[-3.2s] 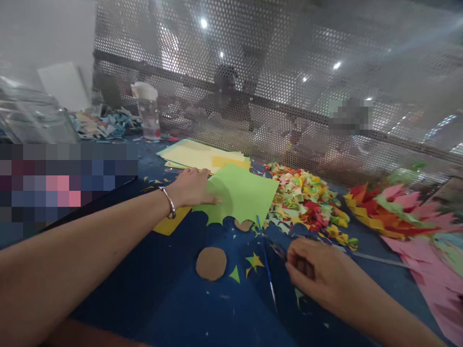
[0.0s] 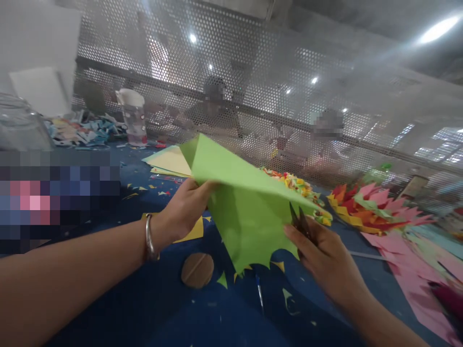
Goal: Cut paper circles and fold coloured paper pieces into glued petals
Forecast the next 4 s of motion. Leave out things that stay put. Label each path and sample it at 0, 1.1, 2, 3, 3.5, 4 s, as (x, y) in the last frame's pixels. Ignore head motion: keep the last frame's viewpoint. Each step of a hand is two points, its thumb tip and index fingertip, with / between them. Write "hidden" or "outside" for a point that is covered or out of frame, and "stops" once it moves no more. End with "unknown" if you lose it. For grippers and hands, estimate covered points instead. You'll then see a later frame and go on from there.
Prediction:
light green paper sheet: (252, 200) (254, 188) (217, 143) (236, 170) (249, 179) (236, 165)
small dark thread snips: (301, 222) (293, 218) (259, 258) (289, 220) (299, 215) (298, 218)
left hand: (223, 177)/(231, 182) (248, 217)/(248, 223) (231, 187)/(234, 184) (245, 197)/(249, 210) (249, 204)/(253, 212) (240, 197)/(242, 192)
right hand: (284, 226)/(297, 246) (278, 221)/(294, 241) (256, 264)/(266, 273) (278, 221)/(279, 238) (282, 218)/(294, 246) (283, 219)/(282, 234)

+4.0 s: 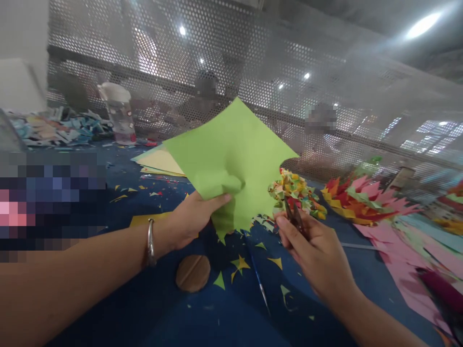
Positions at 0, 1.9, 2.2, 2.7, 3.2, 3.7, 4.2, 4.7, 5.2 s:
light green paper sheet: (230, 164) (238, 159) (234, 160) (235, 171) (230, 170) (221, 153) (226, 156) (218, 155) (212, 148)
small dark thread snips: (294, 216) (254, 238) (252, 236) (251, 237) (258, 233) (262, 220) (260, 219) (262, 220) (265, 216)
larger brown cardboard circle: (192, 273) (233, 225) (233, 226) (231, 230) (231, 227) (232, 212) (234, 219) (232, 213) (235, 213)
left hand: (236, 197)/(237, 191) (236, 199)/(246, 207) (237, 207)/(247, 208) (238, 209)/(246, 208) (242, 216)/(249, 214) (240, 205)/(244, 201) (244, 213)/(253, 209) (242, 204)/(242, 209) (249, 204)/(246, 215)
right hand: (279, 217)/(279, 233) (238, 239)/(244, 218) (242, 240)/(245, 219) (244, 244)/(243, 221) (247, 236)/(247, 218) (250, 221)/(255, 240) (249, 222)/(249, 220) (251, 221)/(251, 227) (249, 217)/(268, 242)

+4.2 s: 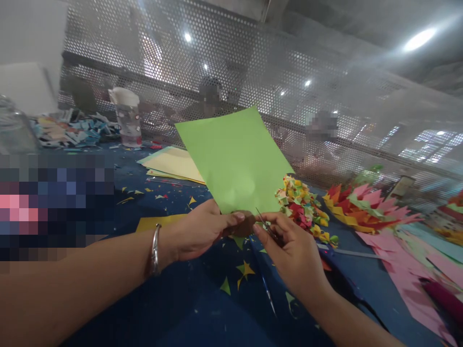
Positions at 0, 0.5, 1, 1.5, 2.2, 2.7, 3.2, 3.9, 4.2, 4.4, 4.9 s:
light green paper sheet: (235, 162) (228, 160) (224, 154) (218, 147) (204, 152) (210, 150) (207, 145) (212, 143) (212, 139) (216, 138) (220, 124)
small dark thread snips: (267, 225) (269, 225) (272, 221) (266, 214) (262, 220) (266, 219) (267, 219) stops
larger brown cardboard circle: (242, 224) (241, 218) (245, 218) (244, 214) (241, 205) (248, 213) (249, 213) (249, 216) stops
left hand: (252, 218)/(261, 215) (250, 210)/(251, 214) (258, 209)/(255, 221) (258, 216)/(249, 224) (251, 204)/(248, 212) (260, 213)/(253, 222) (259, 214)/(253, 224) (261, 216)/(251, 230) (259, 219)/(248, 235) (260, 219)/(251, 232) (262, 220)/(247, 239)
right hand: (256, 227)/(256, 225) (258, 226)/(258, 232) (257, 222)/(274, 248) (263, 216)/(270, 244) (265, 213)/(258, 237) (265, 215)/(272, 240) (265, 212)/(272, 239) (267, 214)/(269, 241) (268, 214)/(268, 242) (270, 213)/(269, 243) (271, 213)/(268, 244)

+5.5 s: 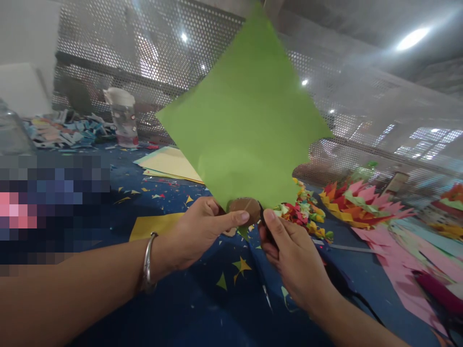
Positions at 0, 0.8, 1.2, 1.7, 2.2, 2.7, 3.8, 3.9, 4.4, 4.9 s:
light green paper sheet: (246, 120) (266, 137) (270, 147) (264, 145) (253, 163) (266, 191) stops
larger brown cardboard circle: (245, 211) (244, 211) (243, 211) (235, 204) (237, 206) (243, 216) (245, 218) stops
left hand: (251, 216)/(246, 225) (253, 215)/(248, 226) (253, 214)/(249, 224) (244, 208)/(240, 216) (246, 210)/(244, 216) (252, 221)/(248, 230) (252, 223)/(248, 224) (252, 224)/(247, 226) (253, 226)/(248, 227) (249, 226)/(253, 227)

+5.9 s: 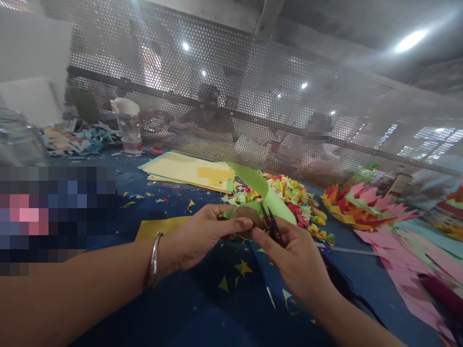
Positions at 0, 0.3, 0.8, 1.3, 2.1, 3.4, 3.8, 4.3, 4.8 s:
light green paper sheet: (266, 195) (263, 196) (260, 193) (263, 197) (265, 192) (262, 197) (256, 205) (255, 204) (236, 206)
small dark thread snips: (271, 224) (260, 217) (258, 216) (259, 223) (260, 224) (276, 222) (270, 212) (262, 221) (261, 217)
larger brown cardboard circle: (246, 221) (238, 212) (239, 211) (243, 223) (243, 223) (246, 232) (244, 222) (244, 211) (238, 209)
left hand: (257, 223)/(258, 227) (251, 212)/(252, 219) (250, 212)/(252, 216) (256, 227)/(254, 234) (254, 227)/(250, 235) (258, 242)/(241, 252) (253, 223)/(249, 235) (249, 212)/(243, 226) (247, 209)/(241, 221)
right hand: (250, 231)/(253, 234) (266, 214)/(257, 236) (262, 215)/(259, 243) (261, 217)/(263, 248) (260, 218)/(267, 248) (257, 225)/(262, 237) (272, 213)/(276, 238) (261, 216)/(266, 242) (262, 213)/(257, 237)

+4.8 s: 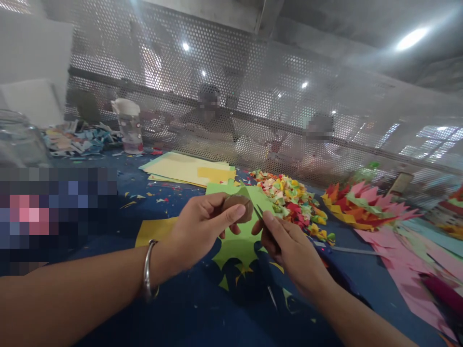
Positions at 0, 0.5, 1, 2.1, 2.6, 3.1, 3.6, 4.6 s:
small dark thread snips: (260, 216) (261, 218) (260, 222) (257, 227) (258, 219) (269, 223) (258, 218) (254, 224)
larger brown cardboard circle: (238, 208) (243, 220) (244, 224) (240, 233) stops
left hand: (246, 208)/(241, 221) (251, 220)/(249, 233) (255, 226)/(247, 238) (251, 236)/(247, 244) (251, 238)/(247, 237) (254, 229)/(244, 234) (251, 229)/(253, 233) (253, 231)/(248, 240)
right hand: (262, 212)/(257, 236) (264, 213)/(260, 240) (261, 216)/(264, 246) (255, 225)/(268, 254) (263, 219)/(266, 245) (255, 227)/(260, 240) (259, 223)/(273, 247) (255, 228)/(266, 251)

